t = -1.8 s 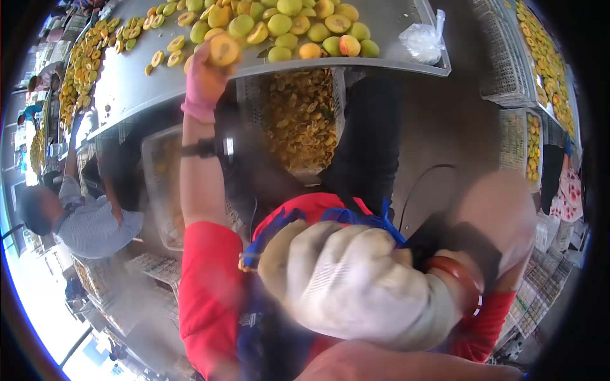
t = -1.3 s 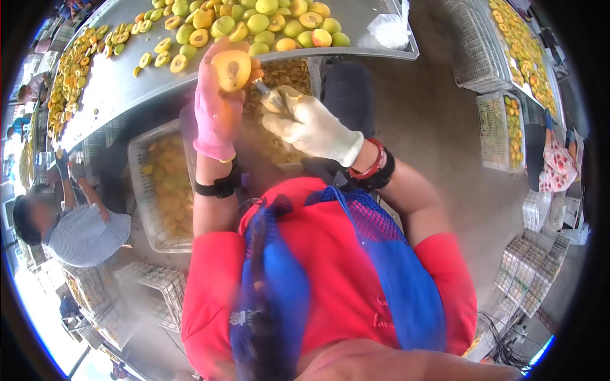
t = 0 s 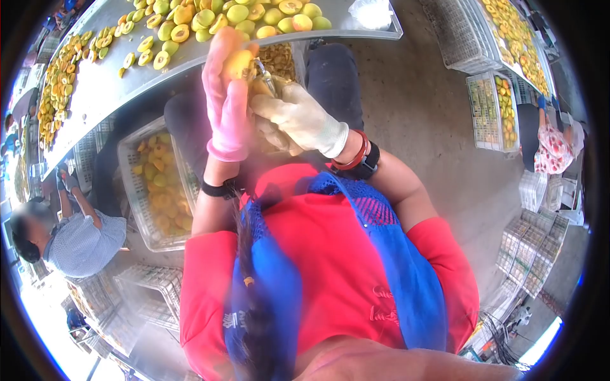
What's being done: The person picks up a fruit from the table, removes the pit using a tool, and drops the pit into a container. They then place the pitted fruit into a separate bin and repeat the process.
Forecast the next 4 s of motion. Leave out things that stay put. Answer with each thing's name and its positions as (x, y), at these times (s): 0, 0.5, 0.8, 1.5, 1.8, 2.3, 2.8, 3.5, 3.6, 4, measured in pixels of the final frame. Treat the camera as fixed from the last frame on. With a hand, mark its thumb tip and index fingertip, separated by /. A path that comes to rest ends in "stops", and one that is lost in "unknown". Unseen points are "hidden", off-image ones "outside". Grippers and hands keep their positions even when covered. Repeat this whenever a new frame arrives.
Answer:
metal pitting tool: (266, 78) (259, 90) (261, 89) (256, 99) (253, 102) (251, 112) (245, 103) (250, 82) (241, 74) (238, 77)
yellow peach half: (238, 66) (246, 74) (249, 72) (245, 82) (242, 83) (248, 91) (140, 115) hidden hidden hidden
yellow peach half: (162, 60) (162, 60) (162, 60) (162, 60) (162, 60) (162, 60) (162, 60) (174, 55) (176, 43) (218, 57)
left hand: (239, 81)/(228, 43) (223, 75)/(241, 58) (221, 59)/(252, 53) (207, 64)/(256, 72) (214, 65)/(250, 72) (230, 68)/(257, 84) (113, 115)/(135, 104) (178, 49)/(170, 50) (181, 38)/(181, 39) (202, 47)/(227, 45)
right hand: (254, 101)/(251, 107) (250, 109)/(252, 113) (254, 108)/(253, 98) (257, 121)/(255, 115) (248, 116)/(247, 108) (248, 126)/(247, 129) (239, 114)/(228, 103) (246, 94)/(248, 92) (238, 90)/(241, 85) (236, 97)/(238, 86)

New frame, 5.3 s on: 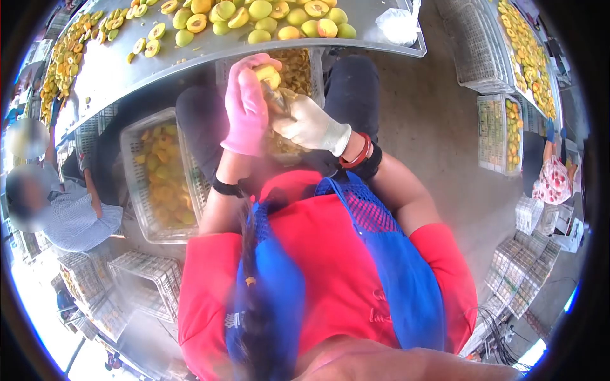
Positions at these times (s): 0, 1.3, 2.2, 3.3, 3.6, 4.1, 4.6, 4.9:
metal pitting tool: (274, 99) (271, 92) (266, 79) (274, 96) (276, 108) (275, 120) (273, 107) (267, 101)
yellow peach half: (196, 23) (196, 23) (240, 57) (263, 79) (271, 87) (177, 98) hidden hidden
left hand: (248, 70)/(263, 59) (181, 29)/(166, 23) (238, 45)/(243, 44) (250, 83)/(256, 62) (252, 82)/(268, 70) (151, 94)/(165, 82) (143, 51)/(130, 52) (157, 32)/(142, 35)
right hand: (272, 122)/(267, 109) (266, 105)/(274, 111) (258, 98)/(260, 93) (272, 122)/(268, 104) (271, 134)/(275, 134) (264, 143)/(272, 142) (269, 120)/(274, 117) (264, 112)/(268, 104)

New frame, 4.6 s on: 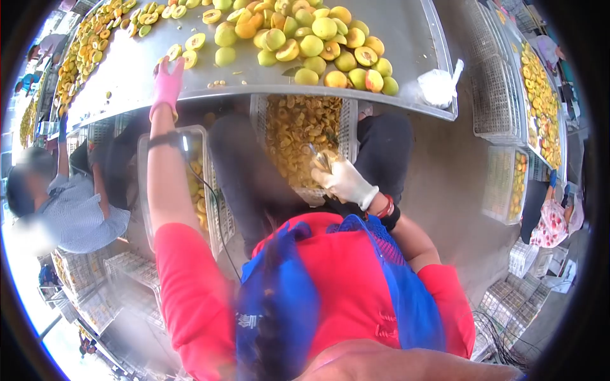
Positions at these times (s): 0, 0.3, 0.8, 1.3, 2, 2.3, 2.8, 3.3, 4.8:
metal pitting tool: (319, 159) (311, 149) (308, 156) (341, 149) (347, 157) (345, 156) (341, 156) (345, 160) (331, 178)
yellow peach half: (189, 59) (191, 60) (221, 62) (261, 67) (260, 71) (263, 70) (302, 113) (344, 144) (330, 157)
yellow peach half: (174, 52) (168, 56) (241, 80) hidden hidden hidden (234, 78) stops
yellow peach half: (195, 42) (197, 41) hidden hidden hidden hidden (251, 65) stops
left hand: (181, 61)/(166, 58) (197, 42)/(179, 40) (264, 61)/(252, 49) (264, 60)/(266, 48) (260, 74)/(255, 55) (267, 71)/(257, 56) (300, 98)/(309, 87) (333, 152)/(339, 126) (323, 167)/(326, 134)
right hand: (315, 172)/(318, 169) (307, 160)/(312, 153) (305, 166)/(311, 158) (333, 159)/(338, 150) (338, 166)/(341, 159) (337, 166)/(341, 157) (332, 172)/(341, 162) (330, 178)/(343, 167) (320, 192)/(325, 187)

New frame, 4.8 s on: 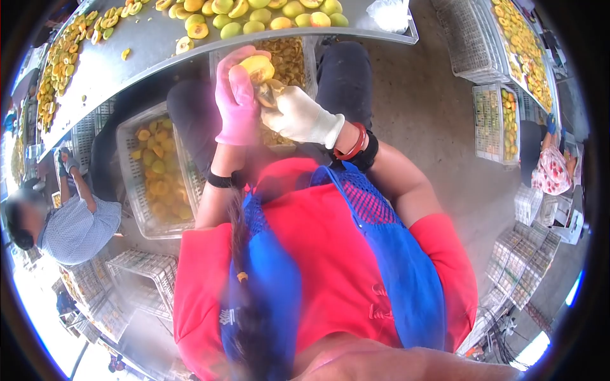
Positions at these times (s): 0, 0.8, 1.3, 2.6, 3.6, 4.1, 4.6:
metal pitting tool: (266, 93) (268, 108) (267, 91) (263, 89) (267, 101) (259, 104) (259, 111)
yellow peach half: (256, 70) (230, 77) hidden hidden hidden hidden hidden
yellow peach half: (185, 45) (185, 45) (185, 45) (236, 80) (255, 79) (251, 81) (258, 90)
left hand: (241, 71)/(249, 50) (198, 66)/(228, 58) (141, 92)/(132, 95) (214, 61)/(241, 57) (239, 78)/(248, 63) (235, 83)/(245, 66) (236, 79)/(259, 74)
right hand: (257, 109)/(263, 104) (258, 132)/(258, 129) (262, 104)/(265, 89) (258, 107)/(263, 95) (261, 120)/(257, 108) (256, 124)/(260, 123) (256, 135)/(260, 132)

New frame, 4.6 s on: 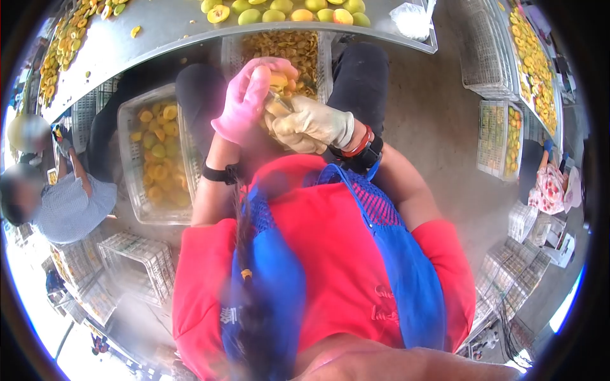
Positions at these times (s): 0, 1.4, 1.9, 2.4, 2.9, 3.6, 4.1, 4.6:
metal pitting tool: (278, 104) (283, 73) (282, 65) (281, 75) (286, 84) (287, 89) (275, 116) (287, 92)
yellow peach half: (218, 13) (227, 9) (269, 52) (275, 57) (282, 60) (279, 68) (232, 71) hidden
left hand: (258, 68)/(281, 65) (237, 11)/(227, 1) (253, 39)/(270, 34) (252, 47)/(272, 42) (267, 44)/(278, 48) (248, 40)/(292, 57) (188, 55)/(241, 50) (211, 27)/(197, 19)
right hand: (273, 129)/(277, 126) (276, 83)/(282, 83) (283, 82)/(293, 65) (282, 91)/(293, 78) (282, 98)/(285, 84) (281, 112)/(286, 115) (271, 138)/(276, 133) (282, 105)/(289, 93)

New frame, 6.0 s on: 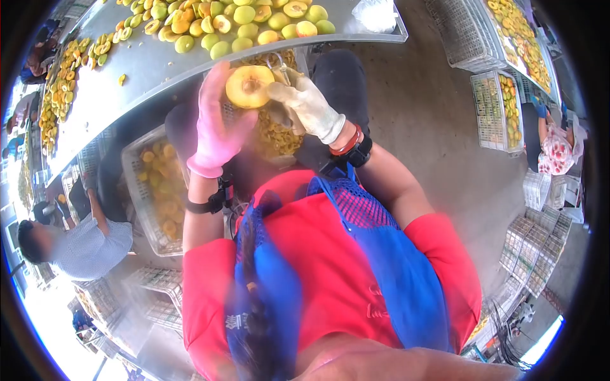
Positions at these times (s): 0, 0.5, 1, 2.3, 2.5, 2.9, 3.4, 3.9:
metal pitting tool: (279, 70) (258, 102) (256, 113) (257, 134) (258, 139) (263, 113) (273, 105) (272, 97)
yellow peach half: (250, 87) (239, 95) (245, 95) (243, 117) (179, 127) hidden hidden hidden
left hand: (249, 109)/(227, 70) (221, 93)/(229, 71) (216, 89)/(242, 78) (217, 101)/(245, 96) (144, 125)/(169, 106) (160, 97)/(148, 101) (224, 35)/(202, 38) (191, 31)/(206, 24)
right hand: (268, 84)/(264, 89) (258, 120)/(268, 106) (254, 135)/(249, 120) (255, 158)/(262, 155) (250, 159)/(252, 156) (260, 125)/(261, 126) (269, 117)/(272, 119) (266, 109)/(265, 105)

